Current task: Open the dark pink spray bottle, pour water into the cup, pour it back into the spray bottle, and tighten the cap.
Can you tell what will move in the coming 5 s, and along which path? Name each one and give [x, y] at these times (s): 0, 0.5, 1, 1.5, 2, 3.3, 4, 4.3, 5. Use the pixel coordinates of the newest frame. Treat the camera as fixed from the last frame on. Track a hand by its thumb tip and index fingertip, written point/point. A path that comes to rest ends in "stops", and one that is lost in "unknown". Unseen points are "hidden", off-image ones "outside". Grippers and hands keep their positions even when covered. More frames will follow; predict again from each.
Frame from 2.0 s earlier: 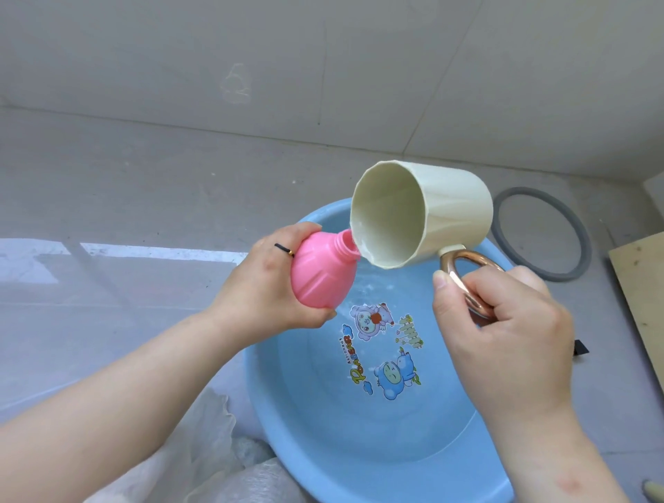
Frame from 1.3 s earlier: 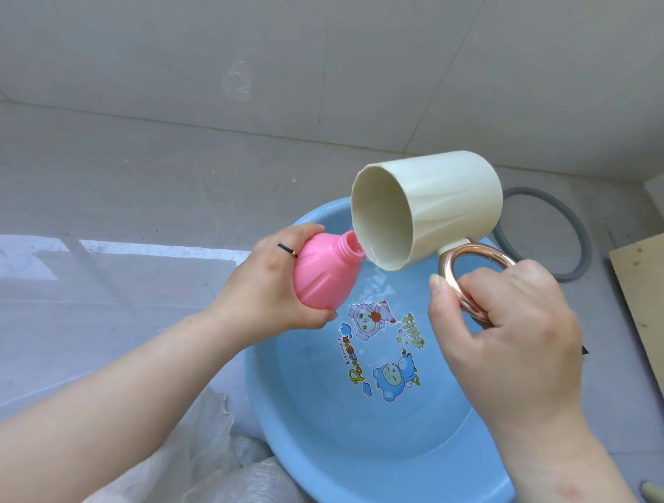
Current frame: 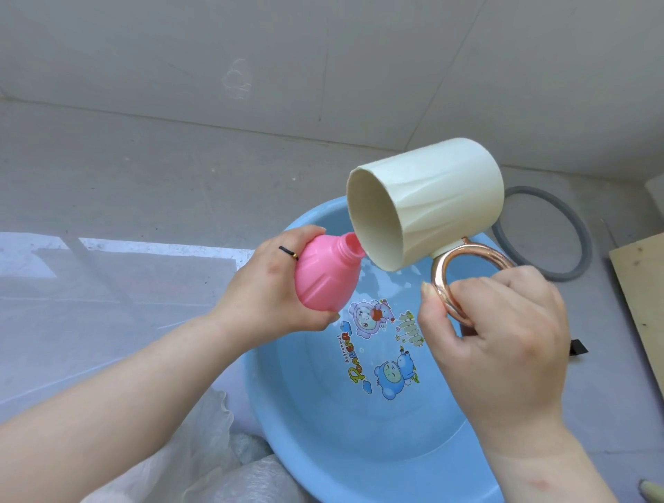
dark pink spray bottle: [328, 272] [318, 278] [313, 256] hidden hidden hidden hidden hidden hidden
cream cup with gold ring handle: [425, 203] [398, 222] [400, 145] hidden hidden hidden hidden hidden hidden
left hand: [337, 316]/[327, 228] [332, 328]/[329, 238] [336, 339]/[331, 187] unknown
right hand: [433, 272]/[454, 327] [394, 272]/[375, 267] [401, 218]/[357, 224] unknown

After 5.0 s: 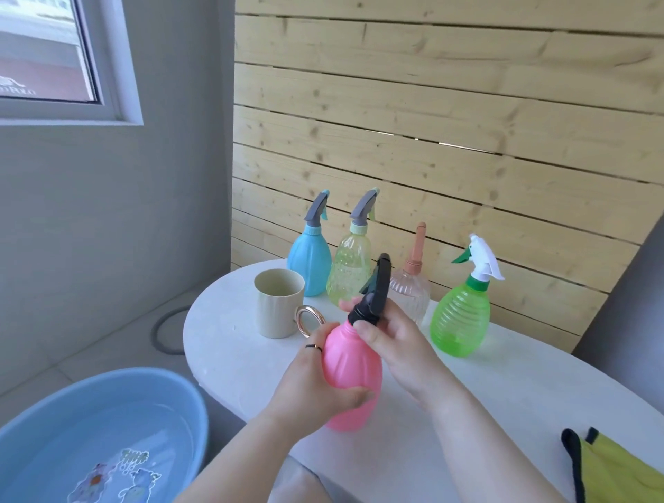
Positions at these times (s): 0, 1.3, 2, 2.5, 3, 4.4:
dark pink spray bottle: [352, 373] [360, 369] [367, 384] [375, 382] [378, 377] [445, 364]
black spray head cap: [375, 290] [378, 295] [390, 304] [397, 302] [400, 301] [496, 297]
left hand: [372, 387]/[343, 319] [392, 380]/[351, 320] [384, 398]/[368, 320] [404, 405]/[365, 324] [406, 397]/[361, 322] [435, 396]/[411, 341]
right hand: [342, 320]/[345, 303] [345, 319]/[355, 315] [354, 342]/[363, 323] [363, 338]/[370, 322] [365, 333]/[374, 319] [432, 365]/[475, 327]

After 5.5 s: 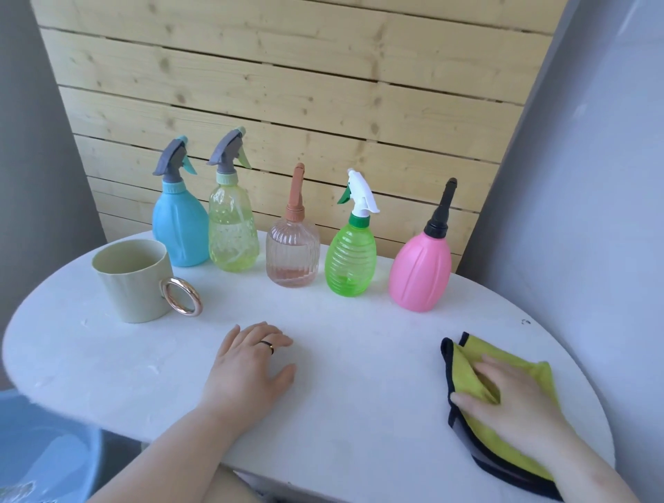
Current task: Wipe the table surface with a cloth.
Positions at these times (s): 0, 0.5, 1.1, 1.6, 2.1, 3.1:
cream cup with gold ring handle: [135, 280] [135, 280] [134, 268] outside outside [164, 301]
yellow-green cloth with black trim: [502, 410] [350, 360] [315, 346] [215, 312] [33, 329] [457, 390]
left hand: [291, 367]/[294, 326] [155, 333]/[138, 307] [169, 281]/[87, 233] [45, 275]/outside outside [193, 317]/[129, 266]
right hand: [447, 383]/[462, 348] [302, 347]/[323, 309] [271, 331]/[299, 300] [194, 309]/[202, 281] [1, 353]/[10, 319] [405, 369]/[421, 332]

